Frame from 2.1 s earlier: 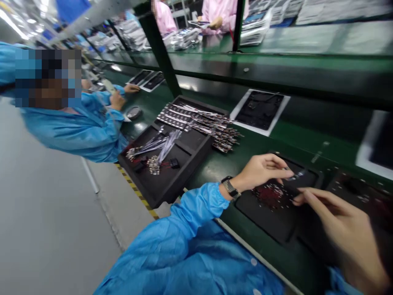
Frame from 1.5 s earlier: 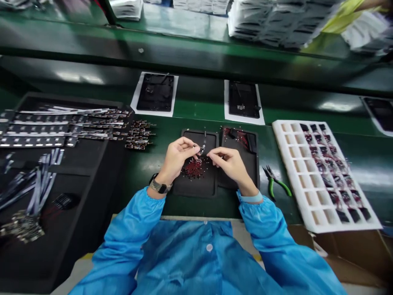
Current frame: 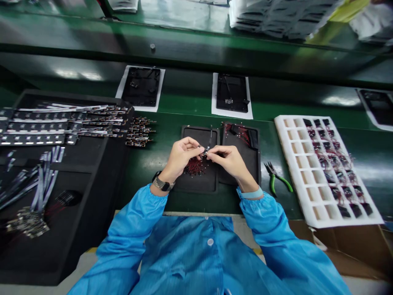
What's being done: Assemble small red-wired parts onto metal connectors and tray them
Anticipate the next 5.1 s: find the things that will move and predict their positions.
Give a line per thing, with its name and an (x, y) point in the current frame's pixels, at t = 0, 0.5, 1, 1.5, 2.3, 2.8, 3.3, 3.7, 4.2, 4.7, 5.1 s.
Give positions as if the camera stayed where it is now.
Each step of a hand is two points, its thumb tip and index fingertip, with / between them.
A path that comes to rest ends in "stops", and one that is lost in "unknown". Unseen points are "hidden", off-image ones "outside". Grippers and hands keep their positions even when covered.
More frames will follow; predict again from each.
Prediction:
small circuit board with ribbon cable: (206, 152) (205, 153) (206, 153) (207, 153) (206, 154) (205, 153) (173, 133) (177, 134) (181, 136) (183, 138) (187, 137)
left hand: (206, 149)/(198, 148) (206, 149)/(199, 149) (208, 151)/(198, 150) (207, 151)/(198, 151) (207, 153)/(197, 151) (205, 151)/(194, 149) (170, 131)/(165, 130) (175, 132)/(169, 132) (179, 134)/(174, 132) (181, 136)/(176, 133) (183, 136)/(178, 134)
right hand: (207, 155)/(206, 157) (207, 155)/(206, 158) (206, 156)/(206, 159) (206, 157)/(206, 159) (206, 158)/(206, 159) (207, 157)/(205, 155) (203, 157)/(204, 156) (200, 154)/(200, 156) (210, 145)/(211, 144) (205, 150)/(206, 149) (204, 154)/(203, 152)

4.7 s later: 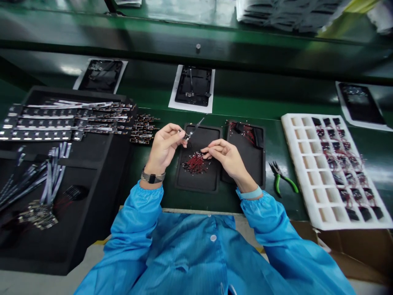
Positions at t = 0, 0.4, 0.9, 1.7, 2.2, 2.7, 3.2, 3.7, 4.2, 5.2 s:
small circuit board with ribbon cable: (187, 136) (191, 135) (186, 133) (205, 162) (205, 162) (205, 165) (206, 163) (219, 117) (192, 132) (198, 114)
small red-wired part: (202, 152) (203, 154) (207, 160) (208, 160) (207, 160) (206, 163) (208, 160) (231, 116) hidden hidden
left hand: (186, 134)/(180, 131) (188, 134)/(182, 132) (191, 138)/(190, 129) (205, 162)/(207, 158) (205, 162)/(207, 160) (205, 167)/(207, 163) (206, 163)/(205, 159) (223, 123)/(221, 114) (188, 136)/(190, 136) (198, 122)/(197, 124)
right hand: (210, 149)/(210, 148) (208, 152)/(207, 150) (210, 158)/(210, 159) (207, 163)/(208, 165) (207, 163)/(207, 165) (206, 167)/(207, 168) (209, 162)/(208, 163) (245, 133)/(240, 133) (229, 138)/(227, 139) (273, 192)/(264, 191)

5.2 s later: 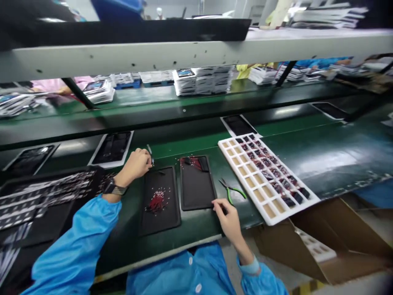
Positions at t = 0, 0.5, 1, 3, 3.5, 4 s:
small circuit board with ribbon cable: (151, 160) (231, 118) (220, 128) stops
panel of circuit boards with ribbon cables: (25, 205) (25, 205) (25, 205) (25, 205) outside hidden
left hand: (150, 166)/(149, 167) (245, 117)/(242, 117) (217, 126)/(216, 127) (19, 212)/(9, 201) outside outside
right hand: (216, 203)/(213, 205) (222, 203)/(216, 205) (224, 201)/(219, 203) unknown

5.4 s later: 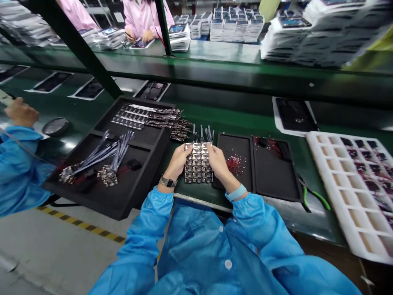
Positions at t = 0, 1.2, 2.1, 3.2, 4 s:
panel of circuit boards with ribbon cables: (198, 162) (191, 163) (192, 159) (192, 161) (191, 165)
left hand: (194, 144)/(194, 146) (191, 144)/(188, 150) (191, 138)/(190, 145) (190, 155)/(190, 156) (190, 157)/(192, 158)
right hand: (206, 142)/(205, 154) (200, 145)/(199, 153) (202, 161)/(202, 161) (203, 164)/(201, 164) (211, 141)/(210, 153)

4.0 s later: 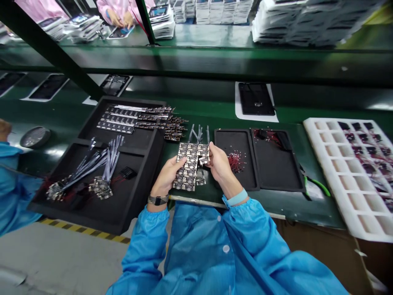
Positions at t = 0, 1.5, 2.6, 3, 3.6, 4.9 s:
panel of circuit boards with ribbon cables: (189, 166) (190, 160) (183, 155) (194, 163) (190, 171) (190, 167)
left hand: (188, 157)/(190, 157) (181, 152)/(185, 163) (176, 145)/(178, 155) (192, 154)/(195, 161) (183, 148)/(187, 155) (191, 148)/(189, 155)
right hand: (208, 138)/(208, 151) (201, 151)/(197, 159) (194, 161)/(196, 166) (206, 139)/(203, 153) (203, 143)/(203, 155) (193, 171)/(196, 177)

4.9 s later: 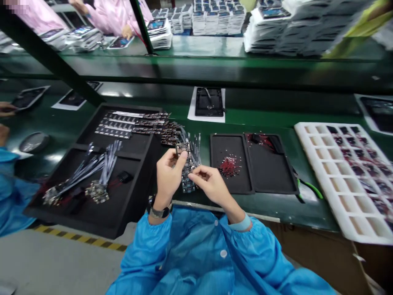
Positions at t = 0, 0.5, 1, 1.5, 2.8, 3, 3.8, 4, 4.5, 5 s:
panel of circuit boards with ribbon cables: (186, 170) (136, 192) (139, 183) (182, 185) (193, 160) (191, 159) (165, 158) (166, 159) (169, 160) (175, 160)
green-handled cutting pliers: (302, 184) (302, 184) (302, 184) (302, 184) (311, 194) (321, 197) (187, 184) (188, 184) (185, 184) (187, 177)
left hand: (186, 152)/(184, 159) (135, 183)/(139, 177) (158, 176)/(156, 170) (187, 186)/(188, 161) (196, 163)/(193, 162) (192, 161)/(190, 163) (168, 165)/(168, 167) (168, 165)/(168, 167) (168, 163)/(171, 168) (176, 166)/(176, 170)
right hand: (188, 174)/(192, 180) (165, 189)/(167, 188) (179, 153)/(176, 150) (199, 179)/(204, 184) (306, 200)/(312, 187) (316, 200)/(313, 194) (188, 186)/(187, 192) (189, 186)/(188, 193) (186, 183)/(185, 189) (189, 173)/(189, 183)

